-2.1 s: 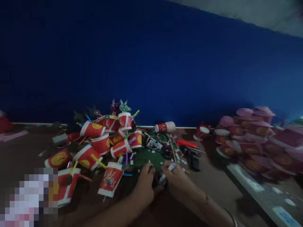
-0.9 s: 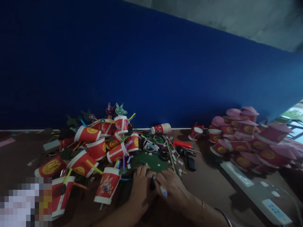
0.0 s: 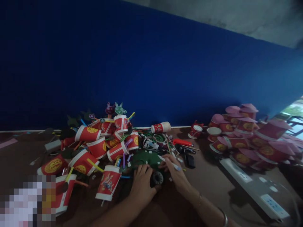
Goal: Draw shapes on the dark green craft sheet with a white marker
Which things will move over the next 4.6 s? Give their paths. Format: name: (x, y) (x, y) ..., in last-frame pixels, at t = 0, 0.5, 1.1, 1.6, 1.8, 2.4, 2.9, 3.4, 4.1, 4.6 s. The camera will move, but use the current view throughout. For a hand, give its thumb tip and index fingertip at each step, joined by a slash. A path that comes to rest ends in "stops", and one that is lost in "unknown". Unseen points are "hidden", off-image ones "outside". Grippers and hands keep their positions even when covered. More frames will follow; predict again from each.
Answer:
white marker: (170, 163) (170, 169) (170, 168) (170, 168) (169, 165) (163, 165) (160, 165) (151, 158) (156, 173) (161, 166)
small tape roll: (158, 178) (151, 170) (152, 170) (152, 171) (152, 171) (152, 171) (150, 171) (150, 171) (147, 172) (151, 171)
dark green craft sheet: (160, 188) (158, 180) (156, 182) stops
left hand: (158, 187)/(155, 174) (149, 177)/(151, 164) (151, 179)/(150, 162) (152, 178)/(151, 168) (152, 178)/(151, 168) (154, 177)/(150, 169) (154, 177)/(150, 168) (154, 179)/(151, 167) (153, 177)/(151, 170) (154, 177)/(150, 169)
right hand: (167, 159)/(163, 160) (164, 162)/(161, 161) (164, 163)/(161, 162) (164, 162)/(161, 161) (165, 161)/(163, 159) (158, 161)/(162, 170) (156, 162)/(160, 169) (150, 161)/(152, 164) (152, 168)/(153, 172) (156, 163)/(157, 170)

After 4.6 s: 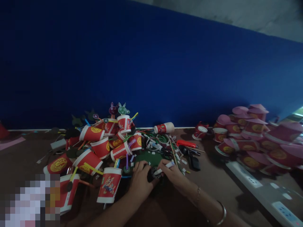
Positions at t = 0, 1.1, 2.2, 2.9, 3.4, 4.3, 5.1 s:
white marker: (165, 168) (167, 162) (159, 164) (158, 171) (164, 162) (161, 167) (159, 167)
small tape roll: (154, 173) (135, 158) stops
dark green craft sheet: (159, 183) (160, 182) (148, 180) (145, 181) stops
left hand: (157, 179)/(153, 171) (151, 182)/(160, 176) (173, 224)/(165, 215) (168, 213)/(161, 208) (159, 198)/(151, 200) (162, 206)/(159, 191) (163, 207)/(159, 192)
right hand: (160, 164)/(161, 171) (163, 157)/(158, 155) (154, 158)/(149, 164) (151, 166)/(147, 170) (158, 154)/(155, 159) (151, 166)/(156, 171) (150, 164)/(154, 169)

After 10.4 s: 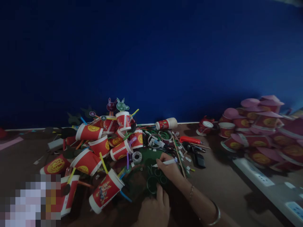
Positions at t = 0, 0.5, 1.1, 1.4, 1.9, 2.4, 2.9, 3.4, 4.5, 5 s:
right hand: (157, 160)/(161, 164) (158, 161)/(162, 165) (159, 163)/(162, 166) (159, 164)/(162, 166) (158, 166)/(162, 168) (155, 164)/(160, 167) (155, 164)/(159, 167) (154, 163)/(158, 167) (155, 165)/(159, 167) (154, 162)/(158, 166)

